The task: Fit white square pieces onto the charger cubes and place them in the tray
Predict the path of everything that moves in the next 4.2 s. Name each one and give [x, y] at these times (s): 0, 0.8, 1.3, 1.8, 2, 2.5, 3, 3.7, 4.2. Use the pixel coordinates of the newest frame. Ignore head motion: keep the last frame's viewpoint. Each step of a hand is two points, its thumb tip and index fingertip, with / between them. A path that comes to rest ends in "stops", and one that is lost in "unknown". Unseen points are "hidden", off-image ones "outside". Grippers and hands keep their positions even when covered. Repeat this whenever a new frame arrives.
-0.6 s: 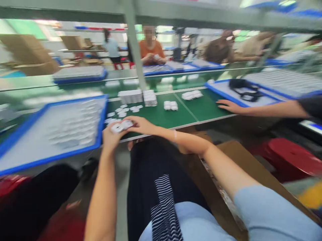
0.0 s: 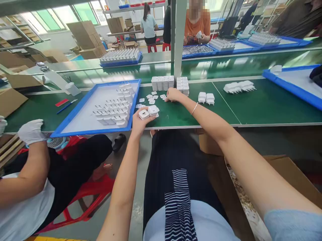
pair of white charger cubes: [148, 113] [147, 113] [159, 125] [157, 136] [158, 136] [161, 136] [163, 136] stops
white square cover piece: [153, 110] [153, 110] [166, 120] hidden hidden hidden hidden hidden hidden
white square cover piece: hidden hidden [169, 101] [156, 136] [156, 136] [160, 137] [161, 136] [162, 138] [163, 138]
left hand: [156, 117]/[150, 110] [157, 117]/[150, 110] [169, 127]/[163, 115] [164, 133]/[163, 124] [167, 134]/[166, 126] [172, 135]/[168, 126] stops
right hand: [164, 100]/[166, 98] [162, 96]/[165, 96] [172, 99]/[170, 103] [156, 135]/[154, 137] [158, 135]/[158, 138] [158, 134]/[162, 137] [161, 134]/[162, 136] [161, 136]/[165, 137] [162, 138]/[165, 127]

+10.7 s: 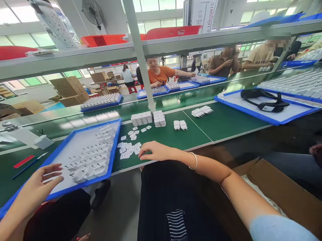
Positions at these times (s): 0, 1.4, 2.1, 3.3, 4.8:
pair of white charger cubes: [180, 125] [180, 125] [168, 145] [132, 202] [139, 182]
left hand: [66, 170]/[64, 164] [94, 152]/[94, 155] [156, 174]/[155, 162] [135, 196]/[132, 185] [152, 182]/[143, 167]
right hand: [141, 159]/[141, 161] [163, 139]/[161, 139] [165, 152]/[166, 134] [133, 148]/[135, 146] [138, 167]/[141, 163]

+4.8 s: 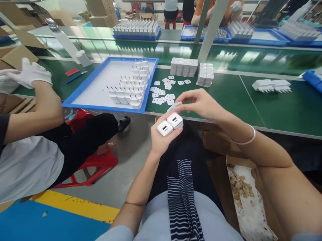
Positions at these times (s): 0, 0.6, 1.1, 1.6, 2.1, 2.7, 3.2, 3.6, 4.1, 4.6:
pair of white charger cubes: [170, 125] [193, 133] [195, 135] [195, 135] [197, 135] stops
white square cover piece: [172, 108] [203, 127] [203, 130] [203, 130] [206, 130] stops
white square cover piece: [177, 104] [198, 112] [199, 114] [200, 115] [203, 113] [206, 115] stops
left hand: [183, 130]/[177, 114] [198, 135]/[202, 119] [201, 137]/[204, 120] [202, 136]/[207, 122] [202, 137]/[207, 122] [205, 136]/[213, 122] [205, 137]/[212, 123] [205, 136]/[212, 122] [209, 137]/[212, 122] [208, 137]/[212, 123]
right hand: [173, 110]/[176, 108] [204, 131]/[196, 121] [203, 134]/[193, 123] [203, 135]/[197, 119] [205, 134]/[209, 124] [207, 139]/[215, 120] [206, 137]/[216, 120] [206, 136]/[215, 120] [206, 137]/[215, 120] [204, 136]/[218, 120]

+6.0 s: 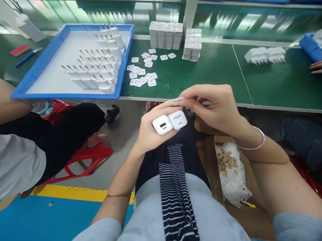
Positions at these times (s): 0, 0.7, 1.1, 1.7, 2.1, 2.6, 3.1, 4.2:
pair of white charger cubes: [170, 123] [173, 125] [173, 124] [174, 124] [173, 125] [171, 130] [148, 126] [65, 86]
white square cover piece: [178, 120] [182, 119] [181, 117] [180, 118] [179, 120] [178, 128] [155, 122] hidden
white square cover piece: [178, 100] [171, 127] [171, 125] [171, 125] [168, 127] [166, 131] [141, 125] hidden
left hand: [185, 130]/[185, 112] [187, 127]/[187, 123] [183, 124]/[186, 122] [183, 125]/[188, 113] [185, 128]/[189, 112] [181, 131]/[188, 119] [161, 139]/[158, 120] [69, 95]/[69, 83]
right hand: [181, 102]/[182, 108] [176, 129]/[170, 125] [176, 126]/[168, 123] [175, 130]/[180, 116] [174, 128]/[183, 110] [166, 127]/[177, 111] [160, 134]/[154, 114] [77, 87]/[73, 83]

